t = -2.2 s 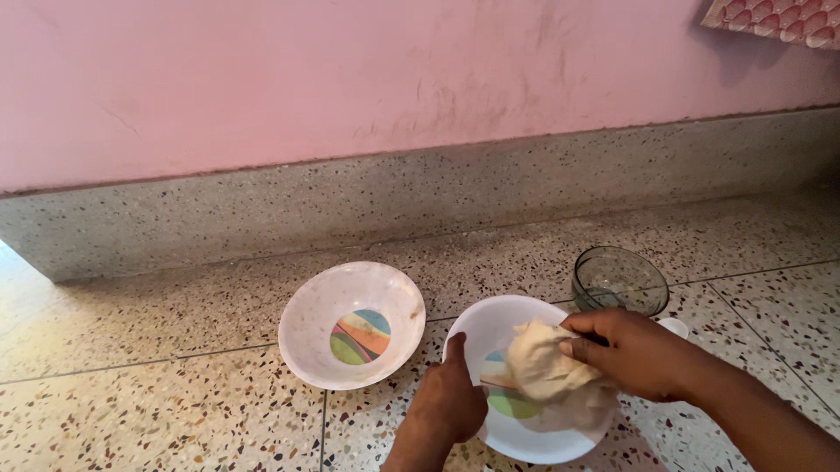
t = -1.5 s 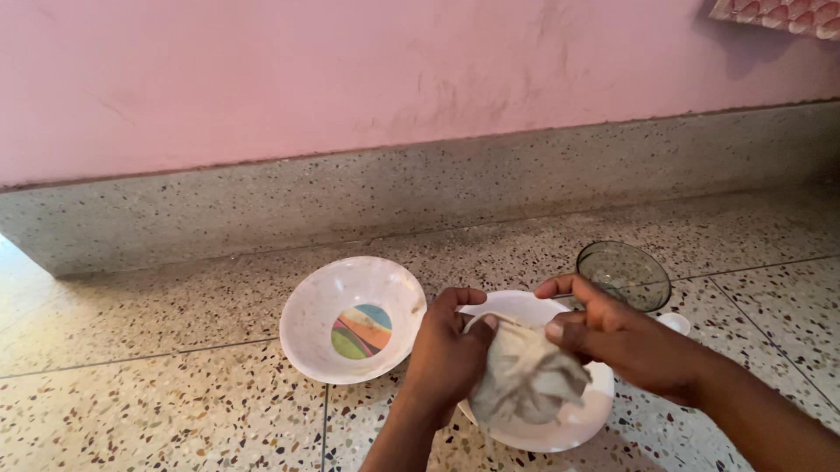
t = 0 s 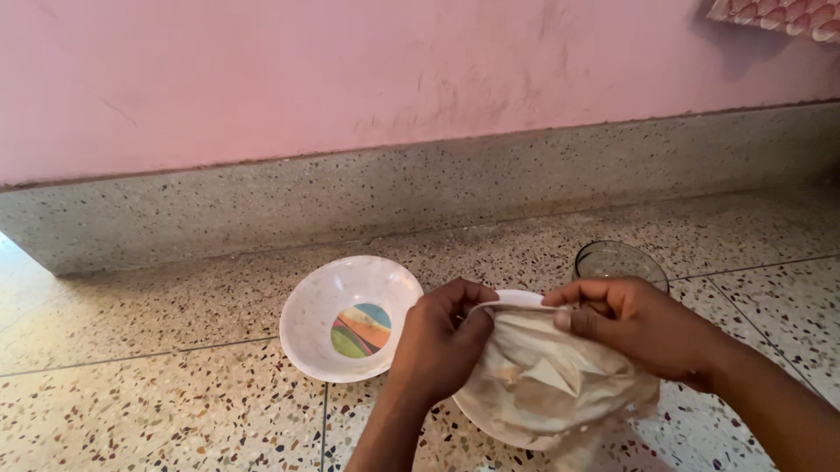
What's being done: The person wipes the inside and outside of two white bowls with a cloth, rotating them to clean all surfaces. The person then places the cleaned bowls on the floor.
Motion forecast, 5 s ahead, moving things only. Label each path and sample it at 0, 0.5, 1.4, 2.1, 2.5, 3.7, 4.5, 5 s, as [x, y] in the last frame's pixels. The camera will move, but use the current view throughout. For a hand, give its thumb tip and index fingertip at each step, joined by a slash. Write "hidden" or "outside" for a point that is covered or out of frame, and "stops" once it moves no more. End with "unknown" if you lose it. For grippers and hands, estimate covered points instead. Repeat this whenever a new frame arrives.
beige cloth: [558, 374] [541, 354] [525, 366] [524, 349] [536, 324] [541, 357] [553, 355] [525, 295]
left hand: [483, 316]/[489, 307] [490, 289]/[533, 299] [491, 316]/[476, 299] [483, 308]/[480, 283] [485, 291]/[485, 303] [513, 348]/[490, 320] [505, 342]/[497, 341] [514, 304]/[528, 304]
right hand: [557, 314]/[548, 319] [577, 306]/[571, 294] [579, 281]/[558, 310] [577, 329]/[564, 310] [591, 283]/[571, 307] [577, 348]/[563, 321] [575, 303]/[578, 306] [523, 354]/[515, 336]

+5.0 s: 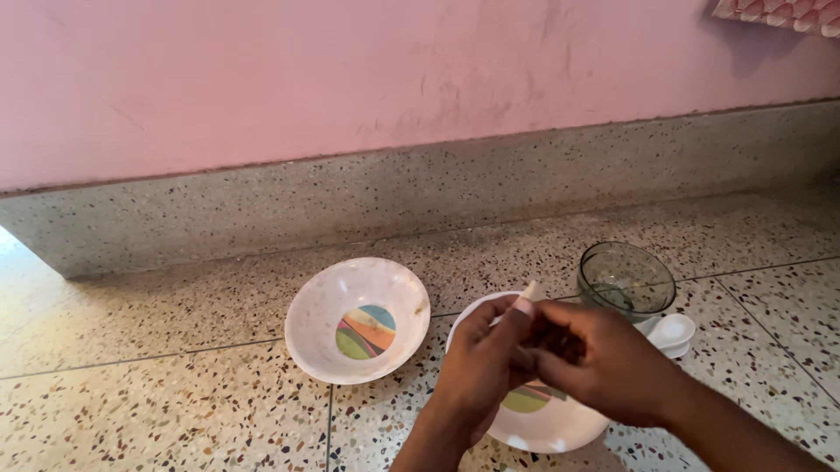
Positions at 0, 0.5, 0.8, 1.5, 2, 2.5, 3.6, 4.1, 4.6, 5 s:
beige cloth: [530, 299] [550, 346] [532, 341] [571, 321] [589, 309] [586, 309] [629, 254] [539, 246] [495, 336] [521, 288]
white bowl with colorful center: [530, 376] [530, 376] [530, 376] [530, 376] [530, 376] [530, 376] [580, 346] [590, 329] [564, 302] [596, 315]
left hand: [519, 308]/[533, 308] [517, 328]/[518, 298] [501, 303]/[496, 285] [518, 392]/[488, 340] [449, 363]/[421, 333] [461, 365]/[431, 361] [503, 387]/[491, 294] [509, 387]/[513, 297] [495, 364]/[479, 289] [509, 369]/[498, 285]
right hand: [528, 359]/[520, 340] [552, 321]/[555, 299] [528, 393]/[509, 306] [585, 308]/[582, 319] [603, 297]/[593, 305] [600, 294]/[587, 305] [637, 263]/[630, 239] [555, 298]/[556, 231] [519, 371]/[494, 317] [548, 323]/[524, 267]

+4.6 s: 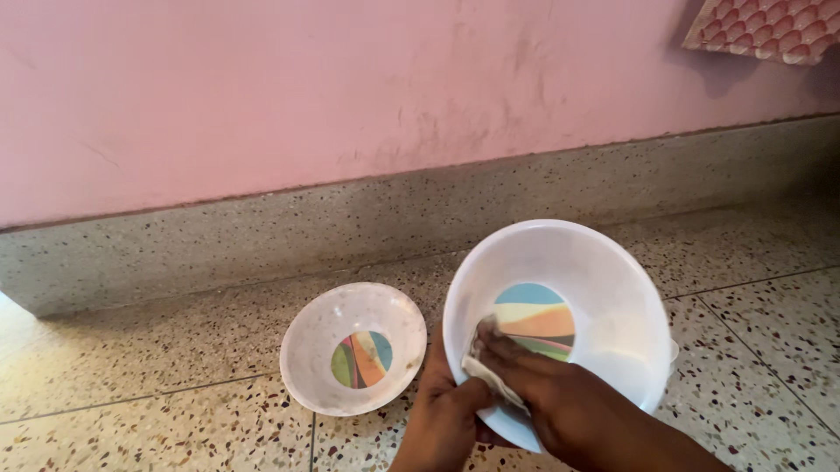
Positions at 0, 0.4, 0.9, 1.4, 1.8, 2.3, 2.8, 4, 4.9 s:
beige cloth: [486, 363] [509, 314] [499, 333] [533, 289] [484, 368] [485, 370] [494, 330] [508, 326] [481, 356]
white bowl with colorful center: [551, 334] [586, 347] [588, 362] [568, 339] [505, 287] [500, 288] [483, 280] [495, 269] [521, 285]
left hand: [486, 394]/[468, 315] [501, 399]/[487, 311] [499, 406]/[489, 316] [491, 396]/[482, 305] [465, 363]/[435, 289] [463, 361]/[432, 296] [448, 351]/[435, 304] [503, 342]/[495, 319] [464, 350]/[442, 304]
right hand: [511, 400]/[484, 344] [538, 349]/[512, 293] [540, 361]/[505, 306] [571, 335]/[545, 272] [539, 402]/[485, 352] [527, 415]/[483, 350] [534, 393]/[488, 326] [534, 362]/[501, 330] [506, 401]/[492, 346]

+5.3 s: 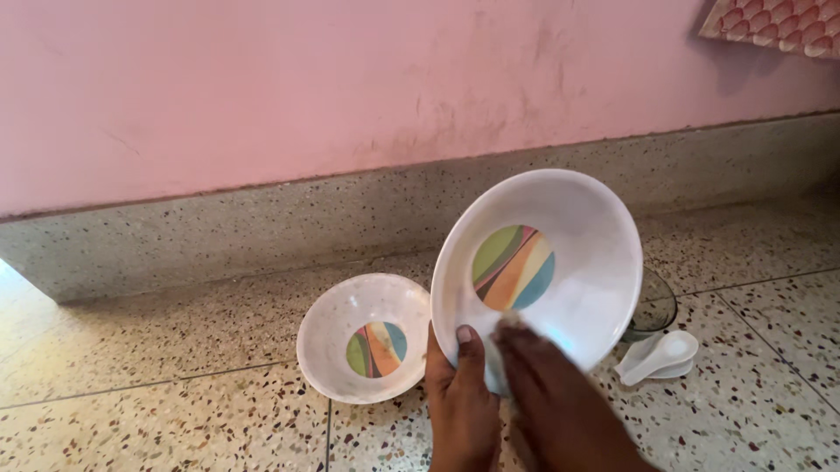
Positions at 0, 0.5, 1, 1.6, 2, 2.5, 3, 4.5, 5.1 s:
beige cloth: [500, 338] [503, 338] [498, 358] [511, 308] [523, 288] [513, 312] [529, 362] [520, 315] [485, 343]
white bowl with colorful center: [532, 275] [535, 269] [523, 265] [514, 247] [488, 261] [469, 302] [488, 335] [488, 289] [482, 286]
left hand: [461, 324]/[466, 290] [464, 321]/[472, 289] [462, 318]/[473, 291] [452, 303]/[463, 272] [421, 304]/[436, 272] [395, 338]/[396, 309] [413, 330]/[427, 315] [423, 309]/[429, 296] [415, 305]/[419, 303]
right hand: [519, 404]/[503, 334] [523, 398]/[509, 324] [521, 414]/[499, 339] [528, 374]/[501, 304] [546, 354]/[509, 291] [549, 376]/[505, 314] [541, 427]/[535, 361] [550, 365]/[511, 308] [518, 412]/[484, 348]

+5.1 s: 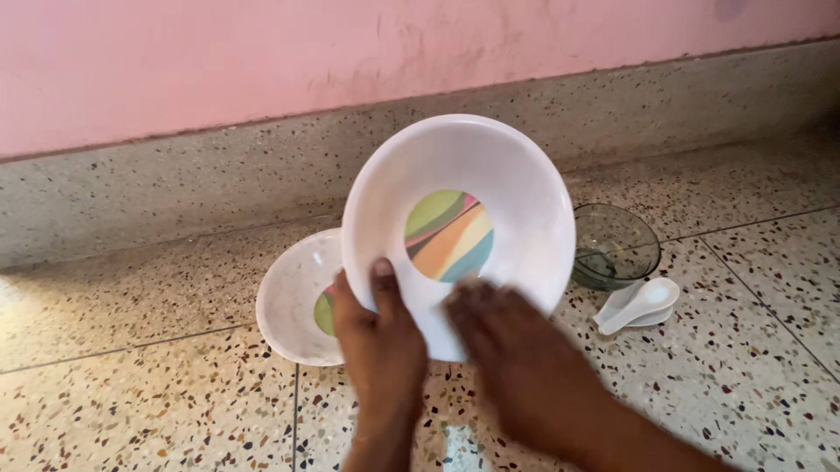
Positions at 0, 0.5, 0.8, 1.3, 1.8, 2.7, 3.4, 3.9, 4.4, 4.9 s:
beige cloth: [462, 299] [512, 235] [458, 301] [509, 173] [518, 221] [586, 239] [593, 242] [602, 229] [641, 217] [648, 192]
white bowl with colorful center: [455, 236] [460, 246] [433, 230] [546, 267] [504, 297] [487, 245] [491, 252] [503, 237] [538, 227] [538, 196]
left hand: [380, 259]/[386, 258] [380, 238]/[384, 246] [358, 240]/[364, 239] [459, 248]/[450, 249] [459, 276]/[465, 247] [419, 277]/[406, 262] [422, 275]/[413, 267] [425, 260]/[415, 253] [454, 253]/[436, 249] [454, 233]/[430, 232]
right hand: [497, 369]/[460, 305] [549, 295]/[503, 229] [475, 356]/[458, 294] [522, 257]/[518, 173] [530, 241]/[517, 201] [570, 241]/[572, 233] [575, 240]/[581, 229] [591, 229]/[591, 216] [623, 212]/[621, 194] [632, 192]/[628, 175]

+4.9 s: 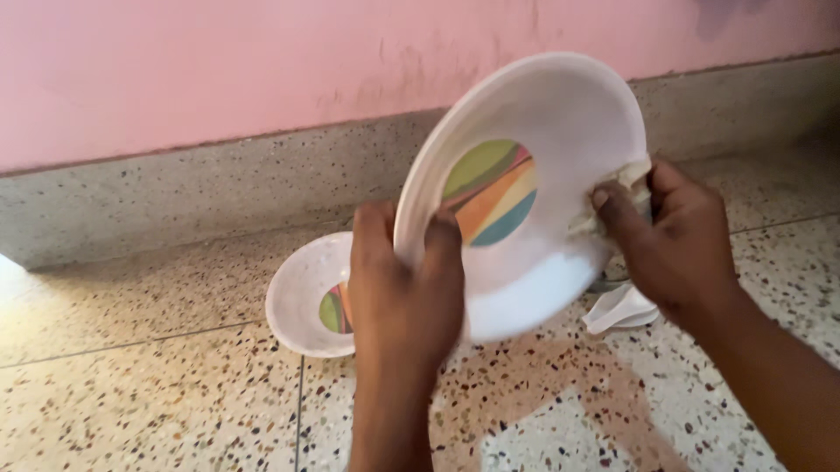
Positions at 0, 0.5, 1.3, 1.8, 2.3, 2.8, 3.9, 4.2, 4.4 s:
beige cloth: [617, 197] [596, 157] [584, 217] [572, 285] [570, 294] [570, 266] [595, 269] stops
white bowl with colorful center: [514, 197] [512, 124] [481, 234] [474, 300] [476, 301] [509, 339] [502, 308] stops
left hand: [439, 229]/[420, 229] [439, 121]/[437, 109] [405, 252]/[391, 228] [405, 307]/[399, 271] [410, 302]/[401, 279] [447, 314]/[459, 287] [430, 306]/[439, 273] [436, 306]/[443, 280] [435, 308]/[440, 281]
right hand: [602, 196]/[600, 182] [585, 143]/[590, 145] [577, 213]/[575, 202] [554, 275]/[560, 270] [555, 280]/[562, 273] [557, 283]/[555, 256] [573, 269]/[579, 259] stops

